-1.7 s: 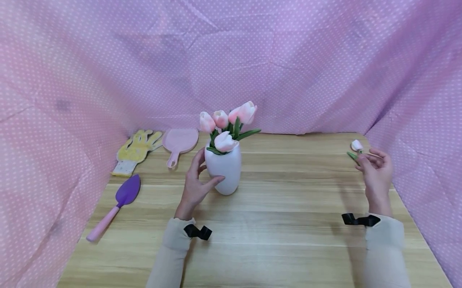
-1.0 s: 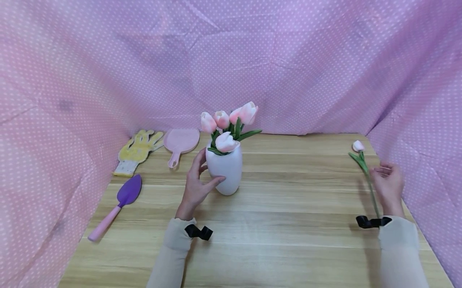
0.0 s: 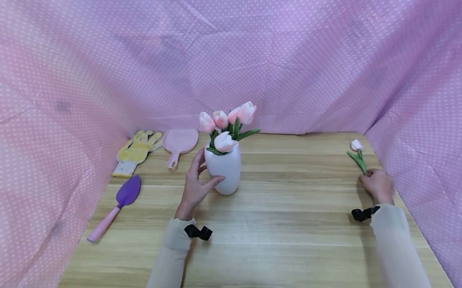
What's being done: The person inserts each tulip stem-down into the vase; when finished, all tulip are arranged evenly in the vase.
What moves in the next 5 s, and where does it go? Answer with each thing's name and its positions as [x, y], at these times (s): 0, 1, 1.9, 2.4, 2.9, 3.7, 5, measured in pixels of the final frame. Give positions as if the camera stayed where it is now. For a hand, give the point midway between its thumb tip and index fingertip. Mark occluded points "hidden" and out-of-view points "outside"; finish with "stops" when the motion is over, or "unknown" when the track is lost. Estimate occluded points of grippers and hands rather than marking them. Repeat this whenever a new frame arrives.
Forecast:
pink tulip with green stem: [362, 166] [363, 167] [366, 158] hidden hidden [378, 140] [374, 143]

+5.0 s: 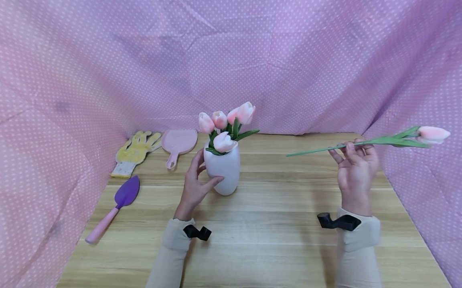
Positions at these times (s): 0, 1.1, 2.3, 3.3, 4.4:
pink tulip with green stem: [372, 142] [333, 134] [287, 120] [265, 128] [257, 132]
right hand: [354, 142] [312, 133] [260, 127] [242, 134] [251, 136]

